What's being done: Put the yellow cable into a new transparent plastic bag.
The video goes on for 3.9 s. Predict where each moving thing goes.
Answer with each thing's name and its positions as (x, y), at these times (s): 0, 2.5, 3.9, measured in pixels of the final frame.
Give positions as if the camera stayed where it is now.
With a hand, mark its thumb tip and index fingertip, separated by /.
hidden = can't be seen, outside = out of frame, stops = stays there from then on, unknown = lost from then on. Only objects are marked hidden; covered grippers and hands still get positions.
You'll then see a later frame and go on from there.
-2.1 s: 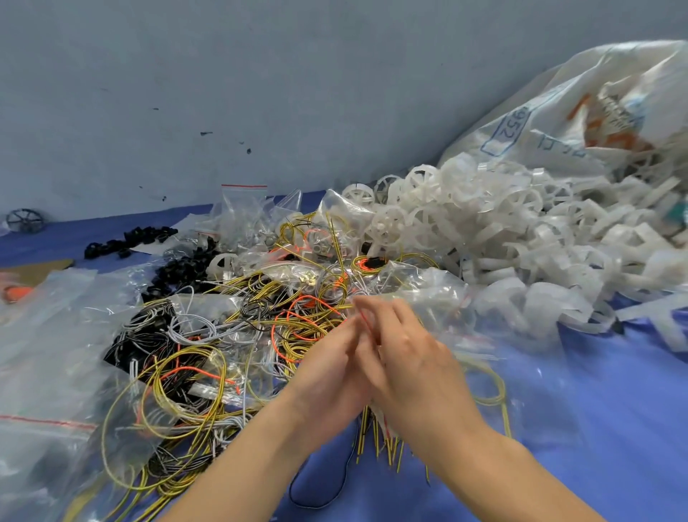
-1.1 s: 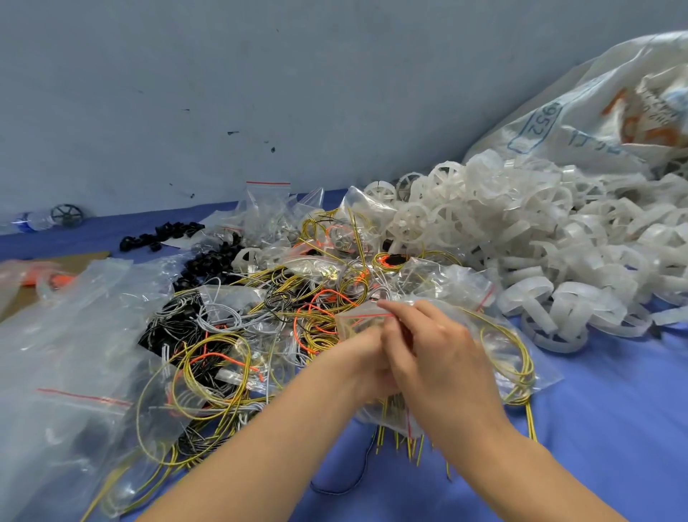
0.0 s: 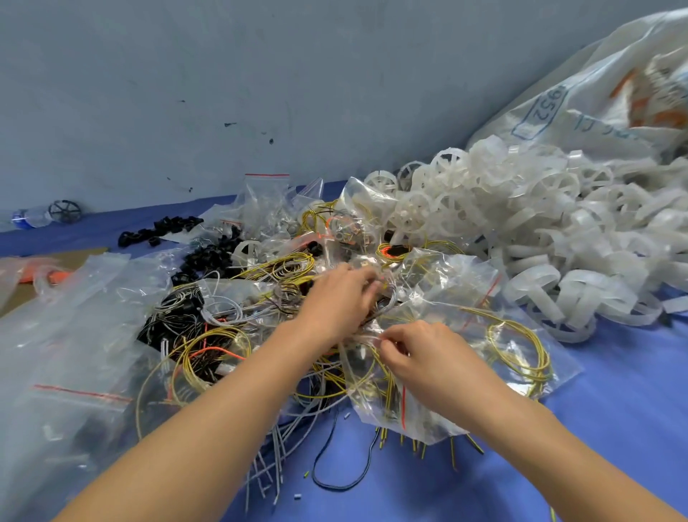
large clear zip bag: (468, 361) (441, 415) (446, 410)
coiled yellow cable: (516, 352) (471, 404) (486, 399)
left hand: (380, 282)/(377, 282) (295, 374)/(319, 381) (351, 290)/(340, 293)
right hand: (382, 336)/(387, 355) (328, 357)/(309, 331) (331, 369)/(308, 347)

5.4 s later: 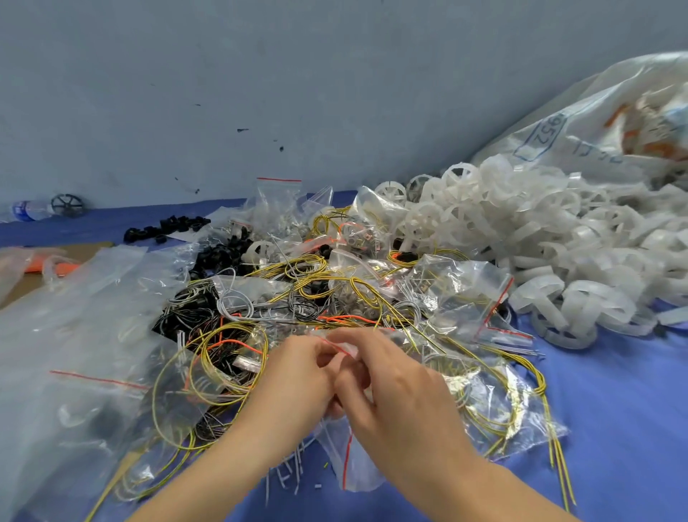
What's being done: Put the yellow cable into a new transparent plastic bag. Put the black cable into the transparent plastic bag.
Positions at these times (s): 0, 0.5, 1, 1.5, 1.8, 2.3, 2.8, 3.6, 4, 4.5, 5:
large clear zip bag: (457, 404) (440, 405) (442, 390) (412, 389) (412, 386) (397, 388) (401, 390) (408, 388) (431, 399) (429, 405) (440, 401)
coiled yellow cable: (486, 404) (485, 407) (488, 401) (477, 401) (478, 396) (474, 397) (471, 402) (471, 404) (476, 417) (479, 416) (491, 415)
coiled orange cable: (335, 396) (377, 397) (422, 399) (471, 401) (473, 400) (469, 399) (440, 389) (450, 391) (458, 394) (449, 391) (458, 389)
right hand: (341, 364)/(325, 341) (308, 427)/(297, 384) (382, 318)/(364, 309) (369, 328)/(349, 319) (370, 328)/(350, 317) (359, 332)/(340, 320) (321, 360)/(302, 360) (342, 344)/(320, 339) (333, 367)/(321, 341) (313, 386)/(295, 357) (330, 376)/(315, 365)

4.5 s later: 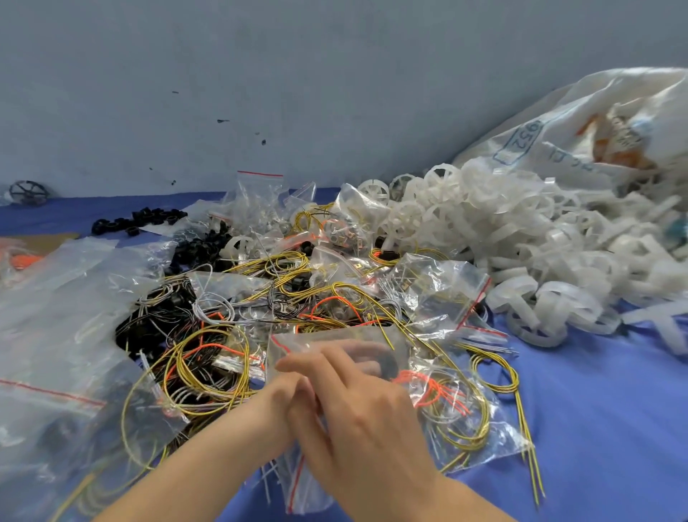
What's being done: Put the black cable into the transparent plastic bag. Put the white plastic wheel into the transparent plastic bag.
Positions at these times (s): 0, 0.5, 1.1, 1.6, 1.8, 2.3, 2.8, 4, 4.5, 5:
large clear zip bag: (409, 404) (419, 400) (382, 394) (378, 394) (374, 408) (374, 408) (373, 404) (374, 397) (383, 388) (352, 407)
coiled yellow cable: (457, 414) (468, 412) (456, 423) (454, 423) (460, 424) (460, 424) (460, 424) (448, 431) (457, 407) (435, 425)
coiled orange cable: (428, 390) (437, 387) (420, 386) (419, 386) (427, 389) (427, 389) (427, 389) (431, 397) (445, 378) (433, 392)
white plastic wheel: (514, 296) (514, 296) (504, 281) (516, 282) (442, 266) (332, 328) (240, 348) hidden hidden (379, 373)
right hand: (291, 385)/(273, 356) (309, 375)/(294, 363) (487, 286)/(490, 256) (508, 275)/(505, 266) (445, 252)/(440, 231) (335, 295)/(331, 277) (309, 379)/(259, 367) (273, 395)/(262, 382) (272, 390)/(264, 379) (402, 278)/(392, 251)

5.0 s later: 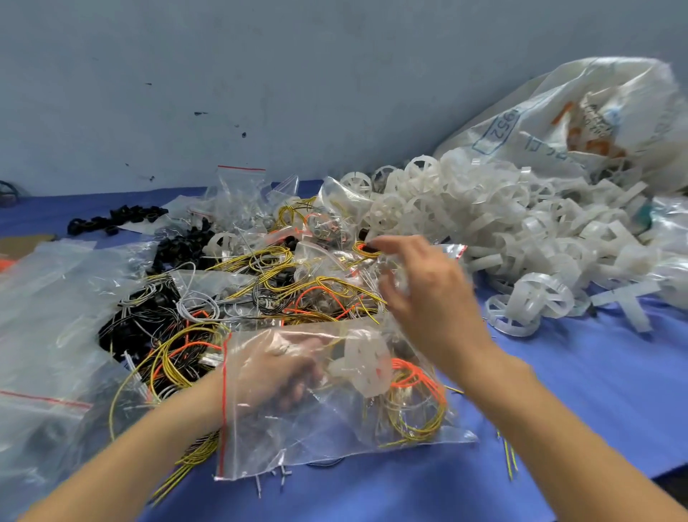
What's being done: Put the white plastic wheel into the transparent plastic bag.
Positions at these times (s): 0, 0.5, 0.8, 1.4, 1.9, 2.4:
large clear zip bag: (339, 396) (332, 385) (332, 384) (318, 386) (318, 386) (337, 382)
coiled yellow cable: (416, 409) (411, 413) (410, 414) (400, 425) (402, 412) (404, 404)
coiled orange cable: (414, 379) (409, 382) (409, 382) (381, 393) stops
white plastic wheel: (363, 363) (354, 389) (354, 390) (347, 393) (358, 382) (365, 375)
white plastic wheel: (541, 297) (539, 282) (522, 277) (307, 267) (156, 323) (180, 349)
left hand: (321, 354)/(314, 367) (249, 328)/(265, 336) (241, 317)/(254, 324) (289, 301)/(295, 278) (155, 299)/(147, 323) (187, 334)/(181, 347)
right hand: (382, 271)/(372, 245) (508, 293)/(517, 278) (494, 280)/(488, 270) (309, 275)/(313, 246) (267, 352)/(247, 296) (245, 376)/(235, 374)

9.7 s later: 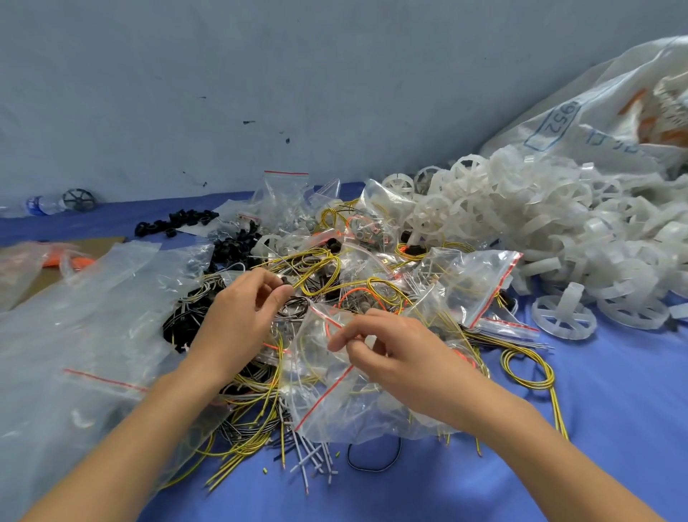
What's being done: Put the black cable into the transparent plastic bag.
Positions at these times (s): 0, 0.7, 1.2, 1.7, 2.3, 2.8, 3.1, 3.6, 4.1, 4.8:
large clear zip bag: (382, 377) (381, 375) (383, 371) (402, 370) (397, 371) (394, 378) (378, 391) stops
coiled yellow cable: hidden hidden hidden (470, 392) (468, 399) (466, 403) (466, 406) (466, 406) (466, 406) hidden
coiled orange cable: (464, 358) hidden hidden (466, 377) (473, 375) (465, 373) (460, 372) (460, 372) hidden hidden
small black plastic piece: (282, 286) (249, 297) (276, 317) hidden hidden hidden (438, 339) (438, 339) hidden hidden
small zip bag of metal parts: (477, 283) (477, 283) (477, 283) (477, 283) (477, 283) (477, 283) (473, 287) (456, 259) (370, 281) (340, 280)
left hand: (291, 288)/(285, 293) (243, 278)/(255, 289) (277, 303)/(297, 315) (328, 361)/(358, 371) (270, 306)/(305, 314) (424, 252)/(430, 256) (429, 231)/(441, 233) (340, 282)/(354, 266) (389, 321)/(397, 334) (313, 277)/(341, 258)
right hand: (348, 342)/(330, 352) (350, 344)/(330, 357) (352, 335)/(333, 344) (323, 340)/(301, 339) (343, 326)/(326, 328) (360, 331)/(343, 335) (487, 270)/(483, 272) (464, 250)/(443, 228) (368, 256)/(338, 241) (355, 303)/(329, 304)

